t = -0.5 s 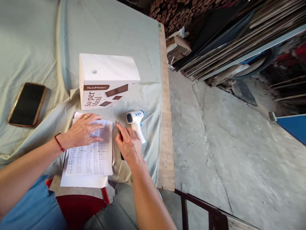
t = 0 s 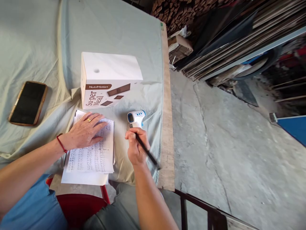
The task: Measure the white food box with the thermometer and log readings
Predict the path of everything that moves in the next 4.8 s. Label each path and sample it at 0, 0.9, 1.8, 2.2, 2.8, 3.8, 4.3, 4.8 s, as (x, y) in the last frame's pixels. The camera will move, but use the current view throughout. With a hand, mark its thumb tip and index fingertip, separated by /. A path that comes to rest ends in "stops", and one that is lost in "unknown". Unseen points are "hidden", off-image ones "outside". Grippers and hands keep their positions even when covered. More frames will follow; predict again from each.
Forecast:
black pen: (145, 148) (127, 139) (128, 139) (129, 140) (132, 139) (133, 139) (127, 143) (118, 143)
left hand: (101, 137)/(106, 124) (103, 132)/(103, 129) (103, 132)/(103, 130) (103, 132)/(103, 130) (103, 132)/(103, 129) (103, 133)/(103, 130) (103, 131)/(101, 131) (90, 106)/(82, 84)
right hand: (129, 134)/(126, 129) (112, 130)/(111, 131) (113, 130)/(112, 132) (113, 130)/(113, 133) (116, 131)/(115, 132) (118, 130)/(116, 132) (119, 130)/(115, 127) (132, 129)/(139, 119)

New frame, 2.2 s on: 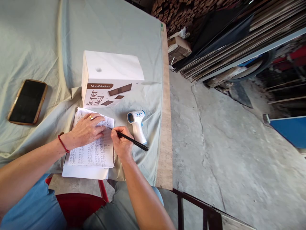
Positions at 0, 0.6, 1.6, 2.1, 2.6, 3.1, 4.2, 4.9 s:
white and blue infrared thermometer: (137, 125) (137, 125) (137, 125) (137, 125) (136, 122) (124, 118) (118, 118) (138, 119)
black pen: (130, 139) (133, 139) (134, 139) (129, 143) (119, 143) stops
left hand: (103, 132)/(103, 129) (103, 132)/(103, 129) (102, 133)/(102, 129) (103, 131)/(101, 131) (91, 105)/(83, 83) (89, 93)/(91, 95) (91, 101)/(85, 83) (89, 99)/(78, 93)
right hand: (113, 130)/(113, 132) (116, 130)/(115, 132) (118, 129)/(116, 132) (119, 129)/(115, 127) (131, 128)/(138, 119) (123, 127)/(116, 118) (119, 126)/(117, 114) (126, 126)/(130, 123)

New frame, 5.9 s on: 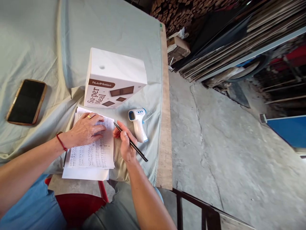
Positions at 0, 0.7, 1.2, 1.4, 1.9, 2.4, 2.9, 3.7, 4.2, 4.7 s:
white Super Meal food box: (114, 79) (114, 79) (114, 79) (114, 79) (114, 79) (114, 79) (114, 79) (114, 79) (114, 79) (107, 79)
black pen: (131, 142) (129, 142) (128, 142) (130, 142) (129, 142) (131, 142) (130, 142) (132, 142) (119, 139) (119, 138)
right hand: (122, 130)/(115, 122) (112, 133)/(109, 133) (111, 133)/(109, 133) (112, 132)/(110, 133) (112, 133)/(110, 133) (113, 133)/(111, 133) (114, 132)/(111, 132) (115, 132)/(112, 133) (126, 130)/(115, 122) (130, 127)/(130, 118)

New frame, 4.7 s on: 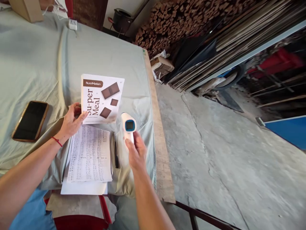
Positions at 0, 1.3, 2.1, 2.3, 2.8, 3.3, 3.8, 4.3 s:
white and blue infrared thermometer: (129, 130) (115, 131) (129, 134) stops
black pen: (116, 151) (116, 151) (116, 151) (117, 149) (120, 149) (132, 150) (126, 152) (126, 153)
left hand: (88, 112)/(85, 106) (92, 116)/(92, 109) (87, 118)/(81, 112) (92, 130)/(92, 131) (99, 149)/(101, 144) stops
right hand: (125, 139)/(125, 130) (114, 140)/(114, 127) (118, 139)/(120, 135) (114, 143)/(115, 137) (123, 143)/(123, 136) (112, 144)/(112, 144) (109, 145)/(108, 146) (109, 146)/(108, 147)

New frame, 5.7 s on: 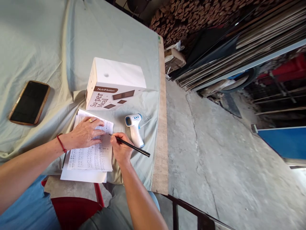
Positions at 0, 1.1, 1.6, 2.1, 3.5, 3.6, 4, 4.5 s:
white Super Meal food box: (115, 84) (115, 84) (115, 84) (114, 84) (113, 85) (113, 85) (110, 83) (107, 83)
white and blue infrared thermometer: (134, 128) (134, 128) (134, 128) (134, 124) (119, 122) (120, 122) (133, 125) (134, 129)
black pen: (131, 146) (131, 145) (120, 142) (114, 151) (114, 151) (114, 151) (114, 151) (115, 141)
left hand: (100, 140)/(103, 135) (100, 140)/(103, 135) (90, 114)/(86, 113) (94, 107)/(87, 86) unknown
right hand: (113, 136)/(111, 138) (113, 136)/(112, 138) (123, 134)/(114, 126) (129, 131)/(134, 123) (119, 128)/(118, 120) (121, 129)/(120, 120) (131, 130)/(134, 126) (112, 135)/(114, 131)

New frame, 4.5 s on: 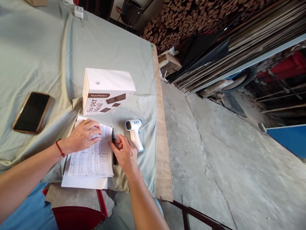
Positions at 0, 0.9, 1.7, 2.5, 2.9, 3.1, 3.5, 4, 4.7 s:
black pen: (114, 146) (126, 151) (129, 148) (126, 152) (124, 153) (125, 152) (126, 153) (127, 152) (130, 153)
left hand: (100, 136)/(100, 136) (100, 148)/(101, 138) (100, 150)/(100, 140) (100, 146)/(102, 138) stops
right hand: (112, 140)/(114, 137) (121, 141)/(116, 135) (113, 143)/(114, 142) (113, 143)/(113, 146) (111, 143)/(111, 146) (112, 143)/(112, 146) (112, 143)/(112, 146) (113, 144)/(113, 147) (116, 143)/(115, 146)

